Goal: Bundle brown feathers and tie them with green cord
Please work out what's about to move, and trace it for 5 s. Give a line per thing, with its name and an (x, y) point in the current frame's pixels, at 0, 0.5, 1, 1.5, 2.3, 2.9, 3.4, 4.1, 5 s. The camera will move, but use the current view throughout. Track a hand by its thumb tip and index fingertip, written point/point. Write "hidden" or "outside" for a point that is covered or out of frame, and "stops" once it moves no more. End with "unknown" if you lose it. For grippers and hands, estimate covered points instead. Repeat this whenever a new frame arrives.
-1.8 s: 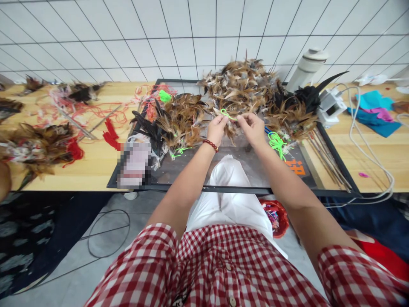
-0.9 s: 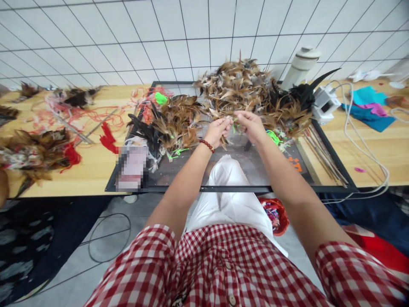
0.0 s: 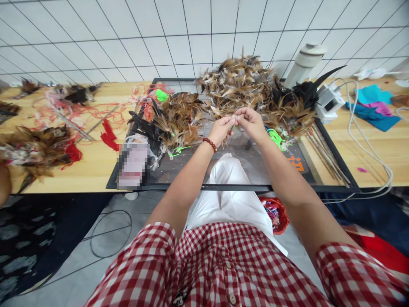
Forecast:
brown feather bundle with green cord: (229, 129) (230, 132) (231, 128) (230, 127) (232, 128) (227, 124) (233, 125) (232, 123) (229, 120)
left hand: (238, 118)/(236, 125) (241, 120)/(236, 127) (231, 127)/(232, 132) (230, 123)/(230, 130) (239, 126)/(234, 134) (232, 113)/(232, 115) (240, 127)/(236, 132) (234, 122)/(234, 131) (232, 116)/(231, 119)
right hand: (235, 116)/(235, 115) (234, 117)/(234, 120) (231, 122)/(234, 126) (231, 127)/(232, 130) (233, 121)/(237, 124) (235, 116)/(238, 119) (234, 117)/(240, 121) (232, 124)/(230, 120) (227, 125)/(233, 118)

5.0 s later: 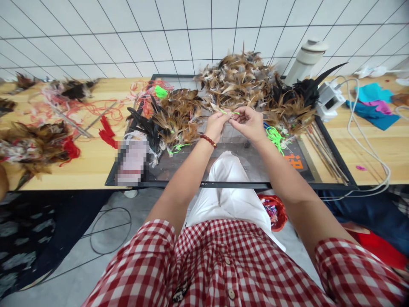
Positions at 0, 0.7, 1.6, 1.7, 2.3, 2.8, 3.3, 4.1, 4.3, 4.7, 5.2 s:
brown feather bundle with green cord: (229, 118) (230, 117) (234, 116) (233, 116) (233, 117) (235, 117) (233, 117) (237, 115) (235, 117) (232, 119) (232, 119)
right hand: (227, 122)/(233, 115) (231, 115)/(235, 121) (236, 110)/(236, 112) (237, 109)/(238, 110) (235, 112)/(234, 112) (235, 111)/(236, 113) (232, 115)/(236, 117) (245, 108)/(244, 110) (243, 112)/(242, 113) (243, 116)/(239, 117) (231, 117)/(235, 117)

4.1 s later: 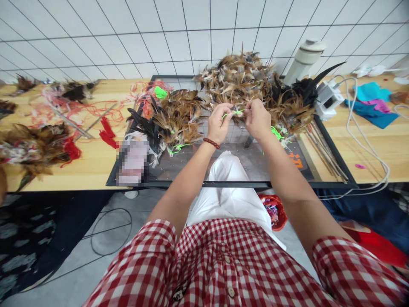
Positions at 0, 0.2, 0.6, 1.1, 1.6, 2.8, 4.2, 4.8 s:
brown feather bundle with green cord: (236, 115) (235, 117) (232, 119) (232, 119) (231, 118) (231, 125) stops
left hand: (233, 112)/(232, 114) (230, 108)/(230, 111) (230, 107)/(226, 115) (234, 121)/(233, 120) (233, 112)/(231, 115) (240, 121)/(232, 122) (232, 120)/(229, 117) (231, 119)/(228, 117)
right hand: (244, 108)/(243, 109) (243, 111)/(242, 112) (242, 116)/(239, 117) (231, 117)/(234, 117) (233, 117)/(233, 117) (235, 115)/(235, 117) (234, 118)/(231, 119) (235, 119)/(235, 121)

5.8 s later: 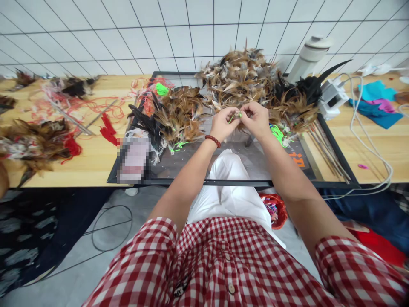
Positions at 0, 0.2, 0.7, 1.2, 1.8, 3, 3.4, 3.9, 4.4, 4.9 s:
brown feather bundle with green cord: (235, 116) (235, 115) (234, 113) (187, 103) (182, 130) stops
small bunch of brown feathers: hidden hidden hidden hidden hidden (204, 107) (205, 103) (224, 113) (234, 122) (237, 124)
left hand: (239, 118)/(239, 113) (237, 115)/(236, 113) (237, 113)/(231, 115) (186, 112)/(184, 111) (218, 119)/(220, 119) (202, 108)/(205, 111) (206, 104)/(209, 109) (228, 107)/(226, 114) (240, 117)/(239, 119) (242, 115)/(240, 119)
right hand: (241, 113)/(240, 115) (237, 113)/(237, 116) (237, 110)/(235, 108) (237, 111)/(238, 101) (225, 135)/(220, 135) (219, 105)/(218, 106) (248, 116)/(242, 108) (242, 129)/(241, 131) (235, 120)/(246, 117) (236, 121)/(244, 112)

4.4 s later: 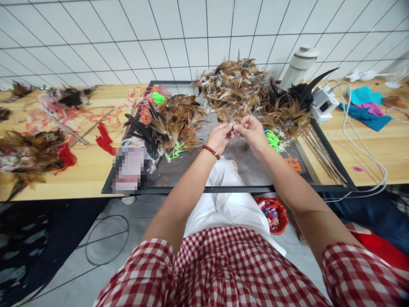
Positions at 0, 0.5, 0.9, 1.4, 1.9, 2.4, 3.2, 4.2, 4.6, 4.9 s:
small bunch of brown feathers: (231, 128) (234, 130) (226, 127) (228, 125) (234, 131) (239, 133) (232, 128) (212, 124) (217, 126) (229, 127)
left hand: (236, 123)/(235, 125) (238, 121)/(236, 125) (224, 115)/(224, 120) (230, 117)/(229, 122) (237, 120)/(237, 126) (245, 128)/(240, 134) (234, 122)/(234, 122) (214, 111)/(211, 117) (220, 114)/(216, 121) (232, 119)/(228, 121)
right hand: (231, 126)/(242, 124) (232, 127)/(240, 119) (240, 129)/(240, 126) (256, 112)/(253, 114) (237, 125)/(235, 127) (238, 125)/(239, 132) (232, 124)/(234, 125) (242, 126)/(241, 115) (228, 135)/(224, 137) (235, 119)/(239, 119)

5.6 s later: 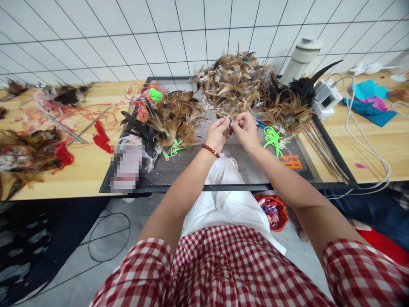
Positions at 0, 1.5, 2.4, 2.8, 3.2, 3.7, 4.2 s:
small bunch of brown feathers: (229, 128) (215, 121) (226, 124) (228, 128) (223, 121) (217, 121) (224, 126)
left hand: (232, 115)/(229, 118) (214, 109)/(213, 115) (226, 112)/(226, 116) (236, 116)/(233, 122) (224, 110)/(223, 114) (214, 105)/(215, 107) (224, 110)/(225, 113)
right hand: (228, 121)/(236, 121) (228, 129)/(230, 130) (226, 116)/(229, 116) (228, 114)/(231, 120) (233, 113)/(232, 114) (233, 118)/(231, 121) (224, 116)/(227, 122)

